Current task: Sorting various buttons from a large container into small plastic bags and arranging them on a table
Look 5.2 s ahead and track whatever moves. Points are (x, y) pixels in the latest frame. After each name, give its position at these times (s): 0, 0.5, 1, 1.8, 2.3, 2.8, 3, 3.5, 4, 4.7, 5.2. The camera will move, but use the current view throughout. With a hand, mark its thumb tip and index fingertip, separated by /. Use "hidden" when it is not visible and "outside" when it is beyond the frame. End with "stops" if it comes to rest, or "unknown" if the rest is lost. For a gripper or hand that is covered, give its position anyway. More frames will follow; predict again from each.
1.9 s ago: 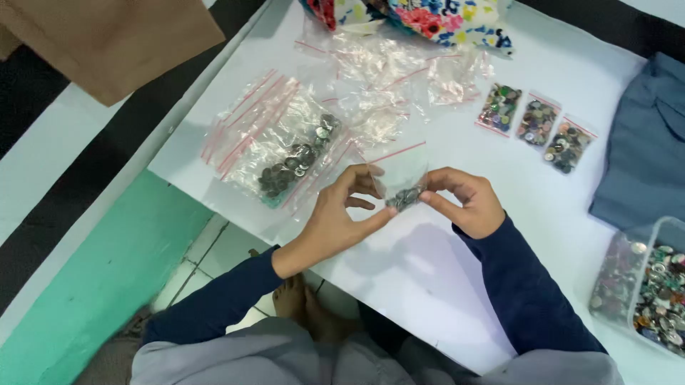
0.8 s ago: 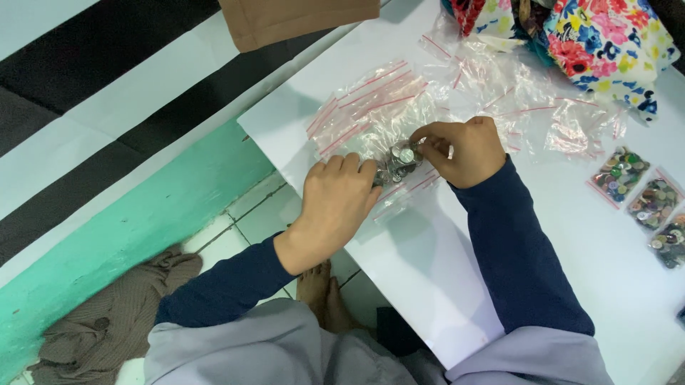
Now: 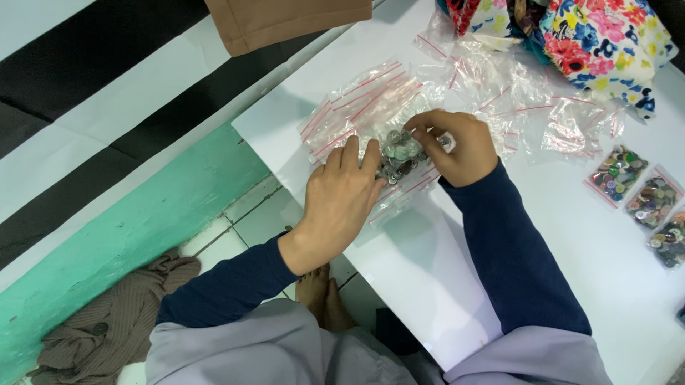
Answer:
small zip bag of metallic buttons: (396, 135) (382, 134) (385, 135) (381, 135) (378, 137) (386, 133) (402, 120) (422, 133) (417, 126) (421, 132) (409, 111)
left hand: (378, 184)/(371, 143) (374, 186)/(356, 178) (374, 186)/(357, 178) (366, 190)/(359, 182) (372, 191)/(360, 182) (384, 151)/(365, 147) (391, 150)/(383, 138) (400, 147)/(402, 138) (414, 164)/(409, 145) (414, 152)/(416, 148) (415, 143)/(403, 134)
right hand: (408, 134)/(401, 126) (396, 142)/(394, 134) (406, 136)/(398, 128) (378, 162)/(382, 141) (380, 164)/(385, 154) (399, 154)/(399, 118) (406, 143)/(418, 94) (431, 137)/(428, 124) (428, 135)/(428, 125) (420, 145)/(421, 134) (432, 142)/(438, 107)

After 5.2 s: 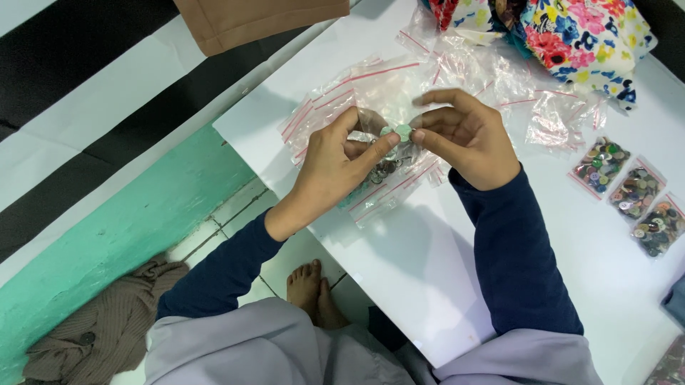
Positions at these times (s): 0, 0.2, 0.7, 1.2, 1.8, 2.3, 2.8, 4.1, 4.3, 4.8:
small zip bag of metallic buttons: (390, 107) (384, 117) (375, 123) (370, 125) (366, 128) (365, 125) (361, 133) (361, 133) (361, 133) hidden
left hand: (395, 140)/(384, 131) (372, 122)/(344, 78) (349, 130)/(348, 125) (371, 160)/(355, 137) (367, 175)/(358, 162) (375, 174)/(362, 166) (436, 233)/(435, 219) outside outside outside
right hand: (414, 138)/(418, 103) (408, 139)/(412, 98) (391, 133)/(384, 121) (388, 148)/(383, 136) (376, 154)/(372, 144) (405, 148)/(404, 137) (446, 205)/(446, 196) outside outside outside

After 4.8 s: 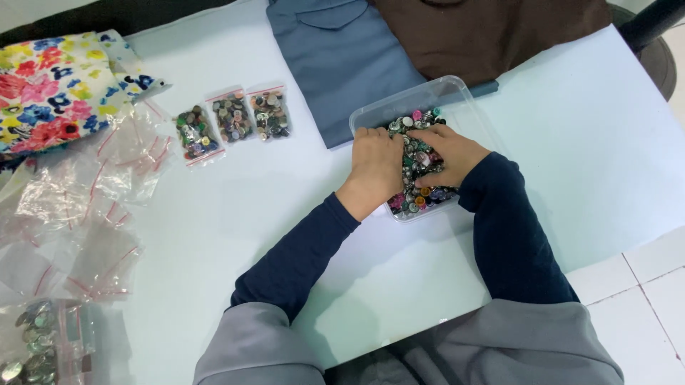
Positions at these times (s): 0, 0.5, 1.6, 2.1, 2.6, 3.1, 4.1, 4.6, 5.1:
left hand: (391, 179)/(391, 149) (399, 145)/(400, 135) (407, 136)/(407, 129) (412, 202)/(402, 130) (385, 164)/(390, 151) (387, 157)/(390, 147) (395, 157)/(397, 150) (398, 151)/(406, 132) (302, 183)/(298, 166)
right hand: (414, 185)/(409, 132) (420, 142)/(424, 130) (424, 129)/(425, 113) (417, 174)/(418, 126) (426, 138)/(422, 127) (427, 152)/(417, 143) (425, 147)/(425, 143) (439, 143)/(431, 132) (450, 118)/(446, 107)

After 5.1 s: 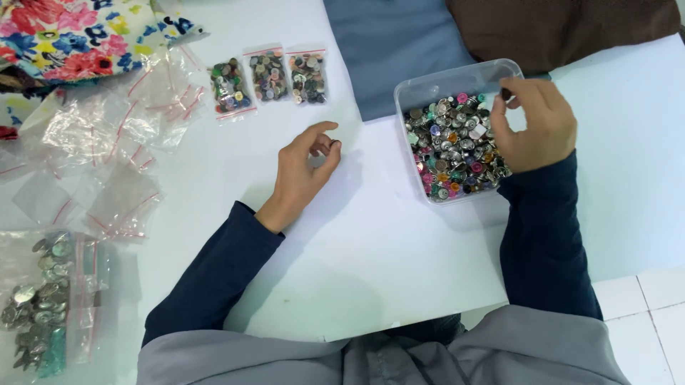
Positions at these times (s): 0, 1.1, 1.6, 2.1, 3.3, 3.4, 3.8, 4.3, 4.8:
round bronze button: (333, 143) (320, 167) (319, 168) (314, 168) stops
round bronze button: (505, 94) (349, 180) (335, 163) (339, 165) hidden hidden (338, 162) stops
left hand: (337, 146)/(335, 127) (316, 172)/(316, 167) (317, 172)/(313, 168) (315, 177)/(316, 160) (409, 120)/(420, 127) (416, 125)/(422, 121) (413, 126)/(416, 128) (412, 129)/(419, 123) (421, 122)/(428, 116)
right hand: (504, 97)/(503, 83) (344, 186)/(345, 173) (334, 170)/(334, 164) (338, 173)/(337, 160) (489, 98)/(473, 87) (454, 112)/(446, 103) (434, 137)/(438, 130) (428, 149)/(431, 134) (427, 133)/(429, 129)

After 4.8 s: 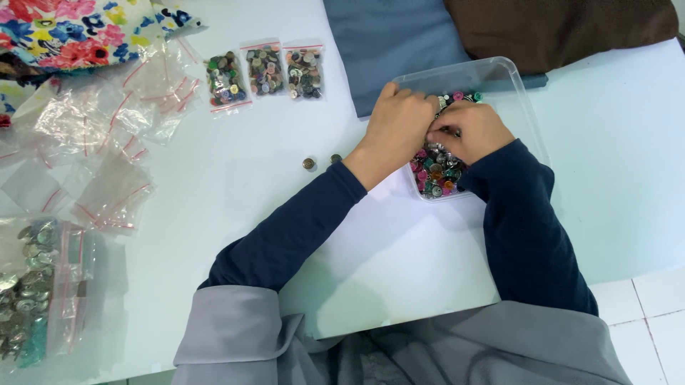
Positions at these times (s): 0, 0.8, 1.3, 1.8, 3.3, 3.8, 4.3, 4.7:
round bronze button: hidden (288, 141) (268, 168) (263, 168) stops
round bronze button: hidden (377, 156) (311, 180) (282, 164) stops
left hand: (420, 121)/(426, 114) (287, 149)/(286, 135) (272, 173)/(266, 166) (267, 177)/(260, 170) (268, 179)/(264, 163) (315, 171)/(313, 155) (426, 137)/(429, 137) (415, 135)/(424, 138)
right hand: (426, 133)/(428, 129) (369, 162)/(366, 160) (310, 184)/(310, 187) (276, 166)/(280, 168) (303, 165)/(306, 156) (351, 209)/(344, 206) (438, 145)/(439, 118) (444, 126)/(440, 123)

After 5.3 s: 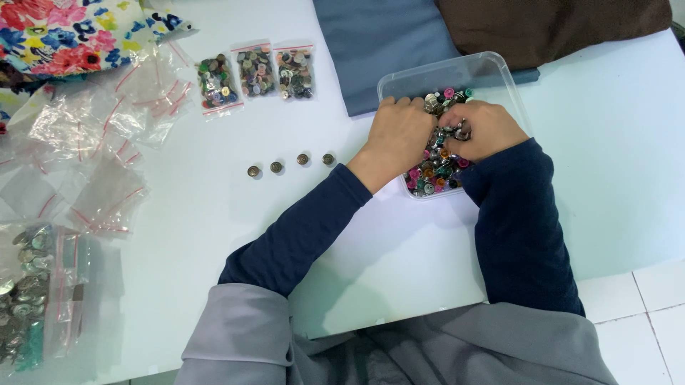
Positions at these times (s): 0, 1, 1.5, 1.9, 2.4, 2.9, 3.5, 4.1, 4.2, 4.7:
round bronze button: hidden (361, 143) (308, 180) (309, 181) (307, 172) stops
round bronze button: hidden (429, 105) (327, 199) (334, 179) (334, 173) (330, 169) stops
left hand: (416, 134)/(421, 130) (358, 156)/(364, 139) (305, 187)/(302, 178) (302, 187)/(302, 183) (298, 180)/(302, 176) (298, 182)/(300, 177) (303, 181)/(301, 165) (416, 142)/(418, 123) (421, 157)/(418, 119) (417, 146)/(417, 137)
right hand: (444, 144)/(444, 121) (419, 112)/(424, 95) (321, 201)/(317, 197) (330, 186)/(329, 183) (335, 180)/(329, 178) (329, 178)/(322, 173) (334, 196)/(328, 186) (439, 129)/(433, 90) (424, 157)/(422, 99) (431, 150)/(435, 120)

